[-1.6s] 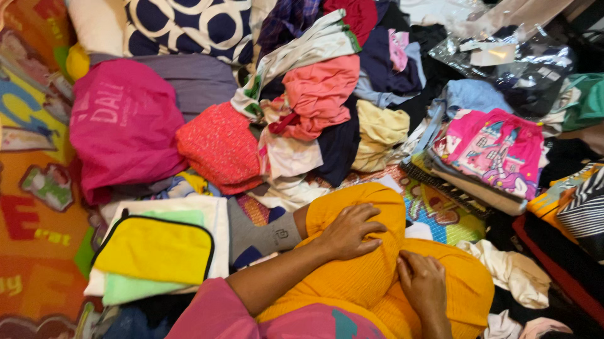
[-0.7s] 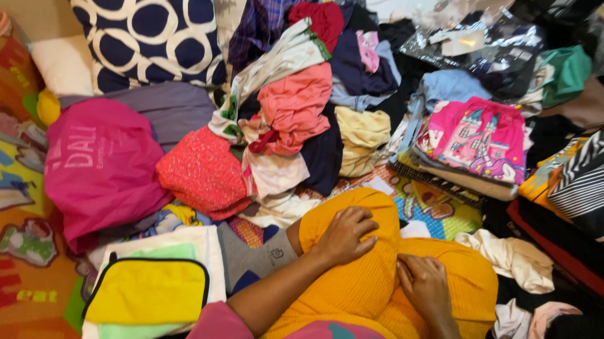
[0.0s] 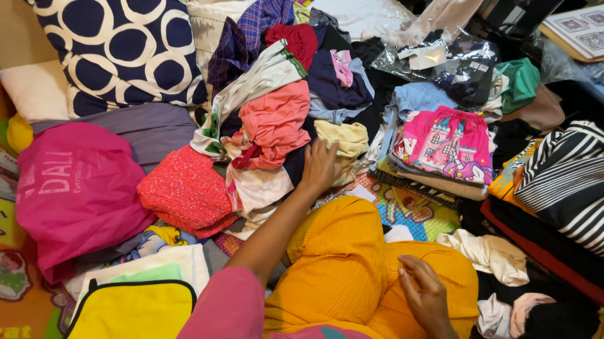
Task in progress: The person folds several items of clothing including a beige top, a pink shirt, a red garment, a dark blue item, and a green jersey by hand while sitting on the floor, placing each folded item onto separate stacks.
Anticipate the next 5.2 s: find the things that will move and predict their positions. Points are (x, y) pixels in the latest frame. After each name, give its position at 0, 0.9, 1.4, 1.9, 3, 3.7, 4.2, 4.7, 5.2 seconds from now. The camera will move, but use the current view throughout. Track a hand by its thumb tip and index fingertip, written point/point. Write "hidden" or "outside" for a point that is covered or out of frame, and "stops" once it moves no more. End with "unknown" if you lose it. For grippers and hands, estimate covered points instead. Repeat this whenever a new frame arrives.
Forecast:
beige top: (343, 146) (362, 247) (233, 245) (287, 279) (381, 291) (388, 264) (410, 250) (398, 273) (425, 206)
left hand: (340, 166)/(337, 147) (344, 255)/(349, 245) (228, 225)/(233, 210) (297, 259)/(298, 255) (333, 283)/(345, 244) (306, 201)/(305, 197) (282, 162)/(285, 139) (318, 222)/(359, 224) (346, 127)/(353, 128)
right hand: (401, 271)/(402, 259) (382, 230)/(384, 211) (293, 282)/(282, 262) (317, 274)/(314, 233) (412, 304)/(410, 285) (475, 263)/(475, 258) (594, 267)/(579, 261) (501, 277)/(453, 241) (585, 232)/(570, 229)

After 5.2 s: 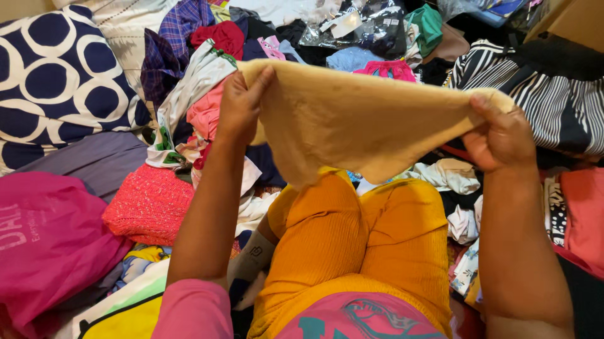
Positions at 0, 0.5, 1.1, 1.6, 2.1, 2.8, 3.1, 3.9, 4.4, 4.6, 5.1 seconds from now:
beige top: (359, 121) (366, 105) (347, 121) (338, 169) (357, 170) (217, 189) (67, 319) (127, 312) stops
coral pink shirt: (207, 111) (207, 111) (207, 111) (207, 111) (207, 111) (207, 111) (207, 111) (207, 111) (195, 96) (258, 139) (358, 121)
left hand: (271, 72)/(278, 73) (267, 77)/(258, 49) (232, 94)/(226, 93) (331, 117)/(336, 105) (316, 150)/(310, 135) (120, 225)/(120, 217) outside (214, 207)/(204, 191) (256, 111)/(258, 109) (342, 167)/(347, 154) (296, 108)/(296, 110)
right hand: (479, 98)/(470, 101) (480, 96)/(499, 66) (470, 98)/(471, 96) (362, 140)/(357, 126) (370, 154)/(367, 120) (251, 143)/(242, 138) (191, 292)/(173, 302) (258, 229)/(244, 214) (329, 180)/(326, 162) (339, 170)/(340, 155) (438, 97)/(427, 98)

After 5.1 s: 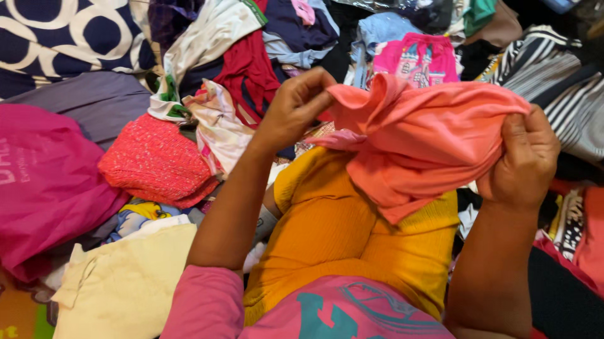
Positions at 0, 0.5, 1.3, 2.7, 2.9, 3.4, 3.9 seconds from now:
coral pink shirt: (429, 139) (378, 184) (413, 176) (458, 169) (439, 197) (398, 171) (372, 184)
left hand: (337, 95)/(337, 96) (371, 150)/(384, 152) (355, 148)/(340, 105) (362, 150)/(383, 158) (397, 178)/(412, 169) (415, 149)/(427, 137) (405, 142)/(397, 140)
right hand: (515, 112)/(500, 110) (392, 174)/(400, 170) (488, 151)/(461, 140) (464, 173)/(460, 149) (476, 190)/(460, 168) (426, 195)/(428, 135) (459, 146)/(452, 147)

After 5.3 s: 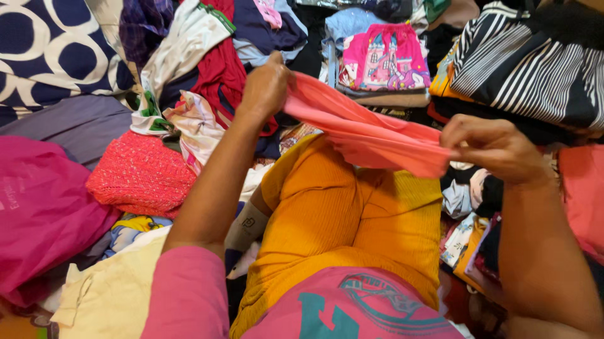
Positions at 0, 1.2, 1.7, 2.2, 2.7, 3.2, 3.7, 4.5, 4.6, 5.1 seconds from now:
coral pink shirt: (366, 132) (350, 179) (341, 184) (334, 206) (339, 200) (354, 183) (348, 193) (400, 85) (377, 76) (320, 156)
left hand: (284, 85)/(291, 89) (310, 208)/(308, 192) (312, 225)/(309, 222) (312, 148)/(308, 148) (335, 162)/(331, 161) (359, 150)/(369, 154) (372, 161)/(392, 164) outside (214, 31)/(203, 21) (269, 164)/(265, 157)
right hand: (447, 157)/(446, 157) (392, 202)/(391, 197) (375, 225)/(377, 222) (363, 143)/(359, 151) (370, 108)/(356, 112) (371, 138)/(341, 135) (357, 178)/(344, 174) outside (450, 59)/(465, 44) (375, 179)/(373, 178)

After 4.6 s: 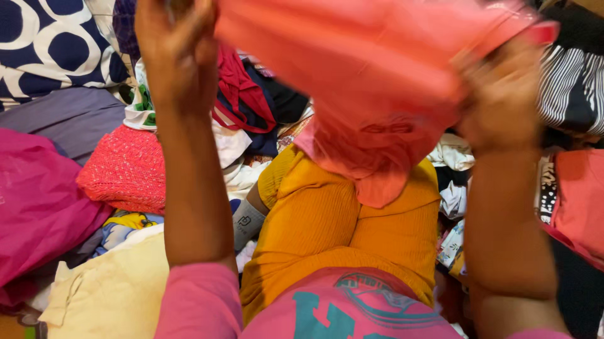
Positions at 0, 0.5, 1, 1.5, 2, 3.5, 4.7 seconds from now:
coral pink shirt: (377, 80) (318, 158) (315, 157) (321, 156) (311, 157) (314, 152) (373, 106)
left hand: (209, 30)/(198, 19) (266, 165)/(262, 159) (355, 204)/(353, 184) (333, 131)/(335, 142) (338, 134)/(337, 146) (313, 181)/(304, 159) unknown
right hand: (454, 64)/(470, 49) (374, 182)/(372, 182) (382, 167)/(379, 157) (390, 164)/(389, 155) (364, 163)/(355, 157) (385, 175)/(385, 166) (588, 123)/(577, 118)

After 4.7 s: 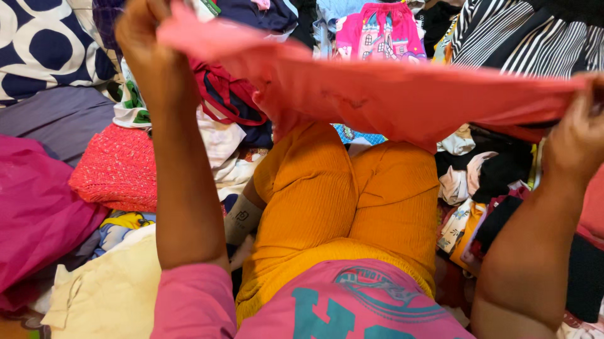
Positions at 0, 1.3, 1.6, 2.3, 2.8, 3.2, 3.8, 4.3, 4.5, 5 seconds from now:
coral pink shirt: (363, 92) (372, 152) (400, 133) (382, 75) (352, 172) (346, 153) (368, 81) (351, 152) (347, 151) (336, 163)
right hand: (580, 98)/(569, 94) (484, 124)/(486, 123) (523, 133)/(532, 112) unknown

